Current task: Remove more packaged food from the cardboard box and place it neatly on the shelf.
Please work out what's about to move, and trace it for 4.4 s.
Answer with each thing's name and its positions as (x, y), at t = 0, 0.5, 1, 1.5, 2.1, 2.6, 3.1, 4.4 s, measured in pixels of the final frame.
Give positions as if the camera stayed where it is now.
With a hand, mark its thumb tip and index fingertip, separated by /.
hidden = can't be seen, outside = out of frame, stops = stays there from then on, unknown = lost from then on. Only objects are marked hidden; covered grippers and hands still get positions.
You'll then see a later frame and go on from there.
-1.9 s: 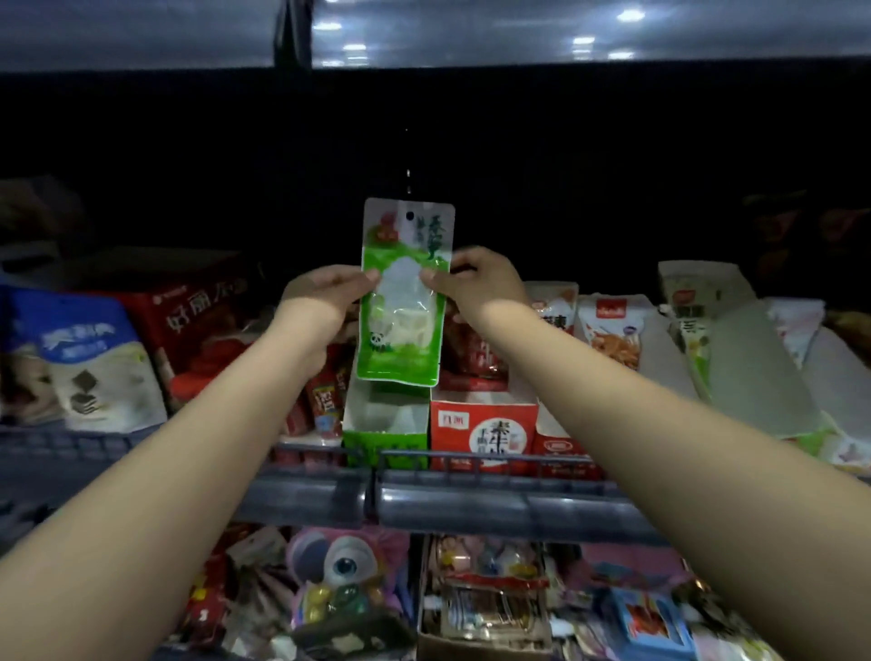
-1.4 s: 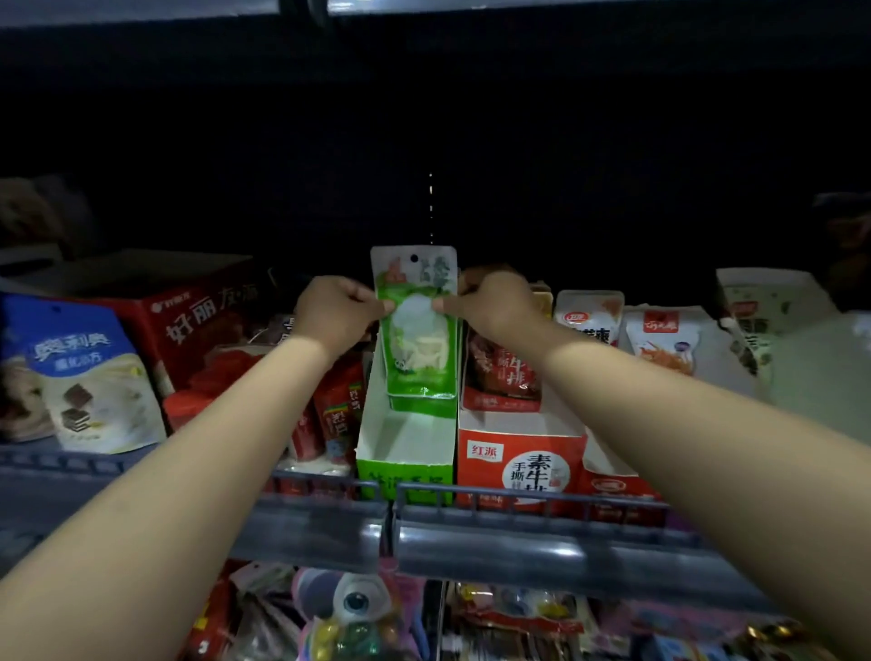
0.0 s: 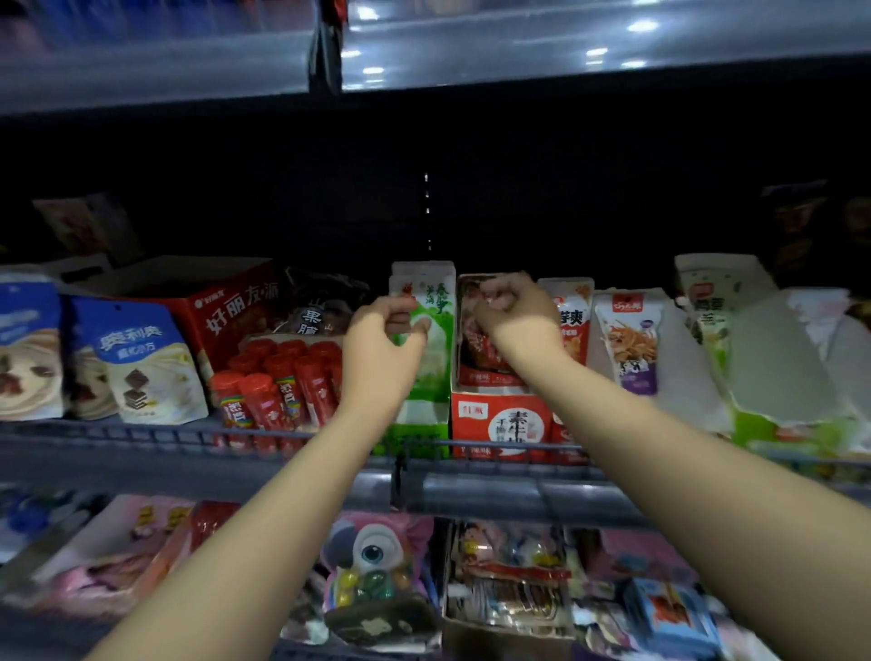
white and orange vegetable strip packet: hidden outside outside outside outside outside outside (854, 345)
left hand: (422, 320)/(418, 306) (625, 559)/(626, 543) outside outside outside outside outside (846, 310)/(824, 300)
right hand: (473, 298)/(479, 288) (680, 557)/(680, 546) outside outside outside outside outside outside

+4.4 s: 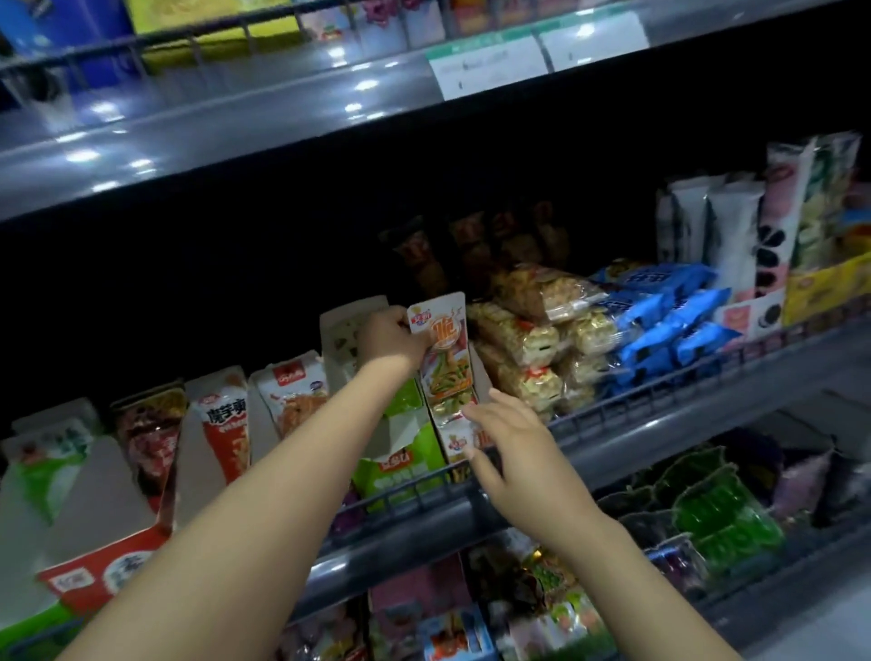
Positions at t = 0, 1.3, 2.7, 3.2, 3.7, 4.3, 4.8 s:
white and orange vegetable strip packet: (445, 357) (420, 399) (420, 399) (420, 399) (420, 399) (420, 399) hidden
white and red shrimp snack packet: hidden hidden outside outside outside outside (423, 389)
left hand: (433, 329)/(424, 322) (400, 550)/(403, 509) outside outside outside (365, 605)/(361, 623) (399, 347)/(399, 355)
right hand: (465, 436)/(457, 393) (461, 610)/(446, 564) outside outside outside (384, 561)/(391, 560) (456, 420)/(449, 400)

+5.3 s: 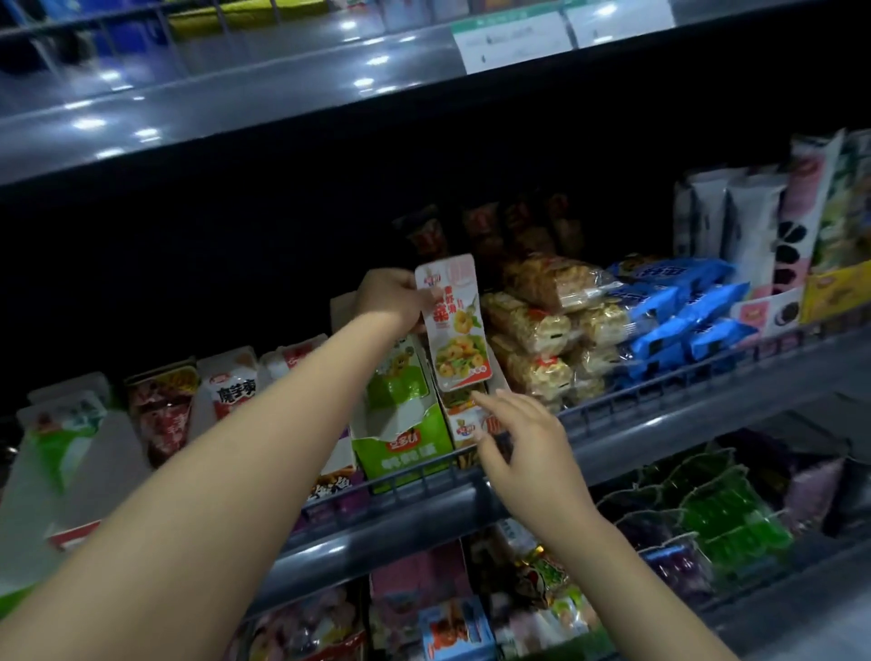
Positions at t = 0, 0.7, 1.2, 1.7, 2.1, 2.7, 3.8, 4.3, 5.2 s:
white and red shrimp snack packet: (455, 323) (452, 363) (441, 352) stops
white and red shrimp snack packet: hidden hidden hidden hidden hidden outside outside (333, 593) (466, 302)
left hand: (439, 287)/(434, 291) (435, 327)/(423, 305) (421, 380)/(415, 361) outside outside outside outside outside/(246, 632) (456, 446)/(439, 385)
right hand: (476, 422)/(469, 379) (474, 426)/(467, 383) (447, 479)/(442, 417) outside outside outside outside (346, 607)/(354, 602) (470, 273)/(469, 246)

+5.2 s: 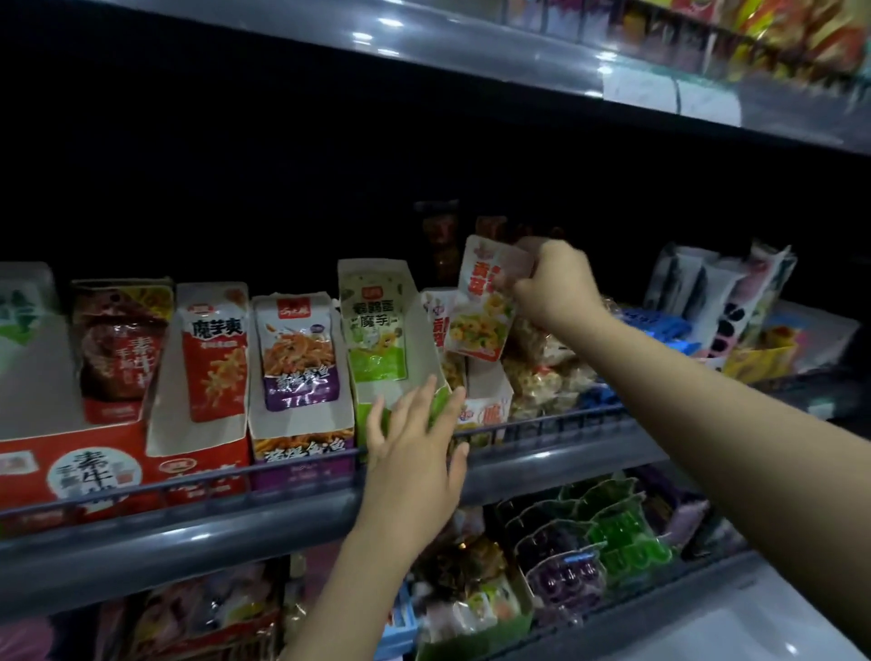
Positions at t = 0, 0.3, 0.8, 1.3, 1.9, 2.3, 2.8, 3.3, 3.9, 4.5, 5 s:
white and red shrimp snack packet: (487, 298) (458, 337) (453, 349) (449, 336) stops
white and orange vegetable strip packet: hidden hidden hidden hidden hidden hidden outside outside outside (385, 586) (453, 371)
left hand: (468, 428)/(463, 367) (453, 456)/(456, 397) (449, 473)/(455, 397) (447, 466)/(446, 400) outside/(359, 635) outside outside outside outside (371, 554)/(369, 556) (454, 327)/(447, 338)
right hand: (508, 272)/(509, 248) (473, 303)/(468, 297) (468, 299)/(469, 298) (466, 309)/(473, 298) (410, 608)/(415, 604) outside outside outside outside (401, 599)/(413, 609) (494, 439)/(493, 404)

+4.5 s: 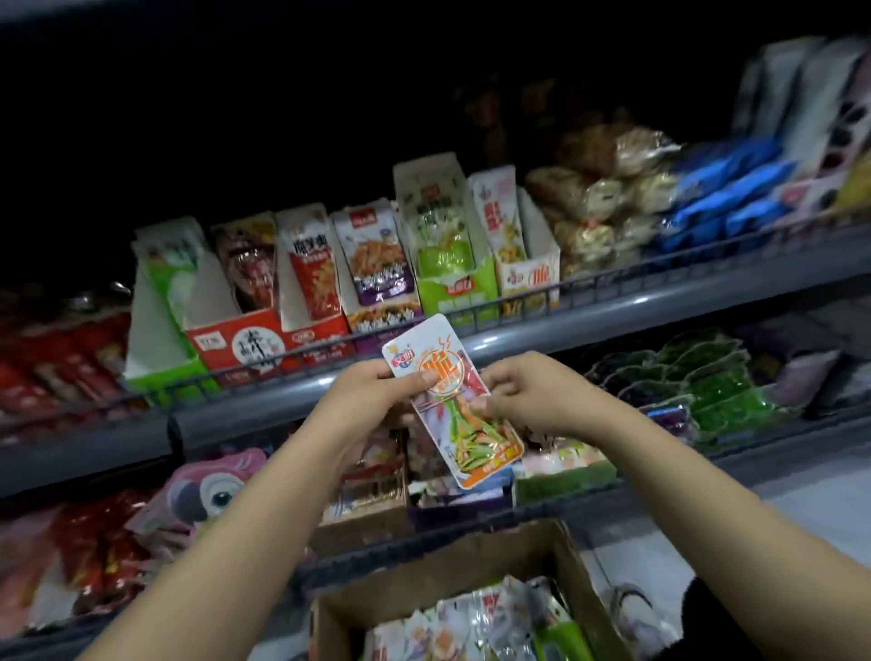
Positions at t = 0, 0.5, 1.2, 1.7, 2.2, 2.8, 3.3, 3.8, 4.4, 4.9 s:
white and orange vegetable strip packet: (452, 401) (489, 237) (508, 237) (504, 239) (503, 241) (505, 225) stops
white and orange shrimp snack packet: (517, 650) (517, 650) (517, 650) (517, 650) (517, 650) (517, 650) (517, 650) (517, 650) (520, 655) (487, 623)
left hand: (437, 377)/(435, 379) (480, 194)/(477, 207) (497, 200)/(492, 185) (496, 207)/(493, 181) (495, 212)/(484, 179) (498, 260)/(502, 240) (480, 506)/(485, 493) (490, 608)/(488, 603) (508, 644)/(497, 639) (466, 613)/(460, 616)
right hand: (461, 403)/(473, 413) (531, 288)/(532, 261) (531, 294)/(534, 242) (525, 295)/(532, 242) (526, 297)/(531, 245) (524, 336)/(527, 293) (528, 524)/(525, 499) (527, 643)/(534, 621) outside/(541, 641) (502, 624)/(508, 609)

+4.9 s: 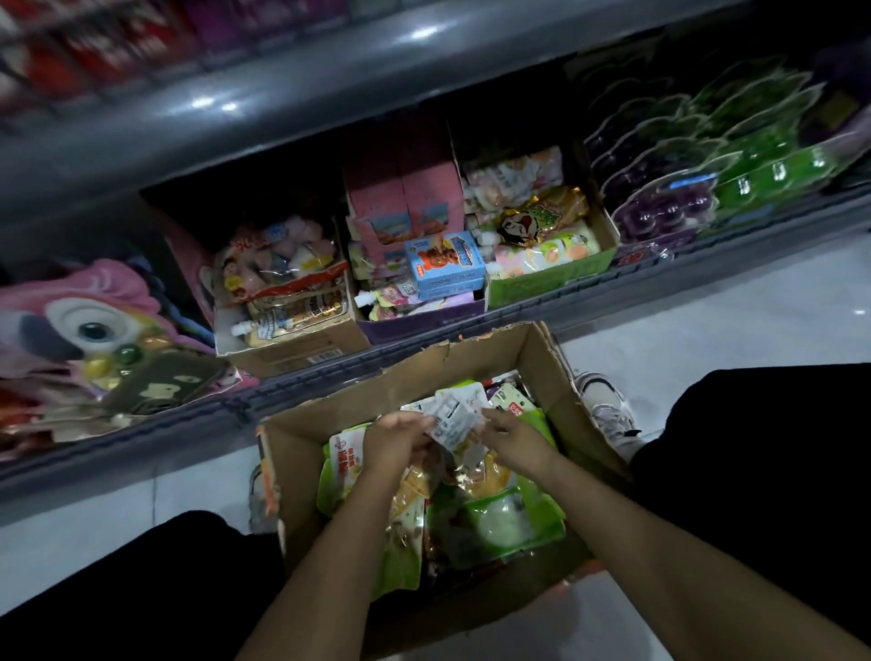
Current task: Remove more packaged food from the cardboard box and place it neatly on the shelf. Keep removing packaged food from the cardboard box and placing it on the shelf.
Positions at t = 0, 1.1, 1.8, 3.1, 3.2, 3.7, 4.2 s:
white and orange shrimp snack packet: (456, 425) (517, 128) outside outside outside outside outside
left hand: (434, 420)/(428, 423) (476, 203)/(416, 75) outside outside outside outside outside
right hand: (473, 425)/(477, 409) (526, 204)/(537, 78) outside outside outside outside outside

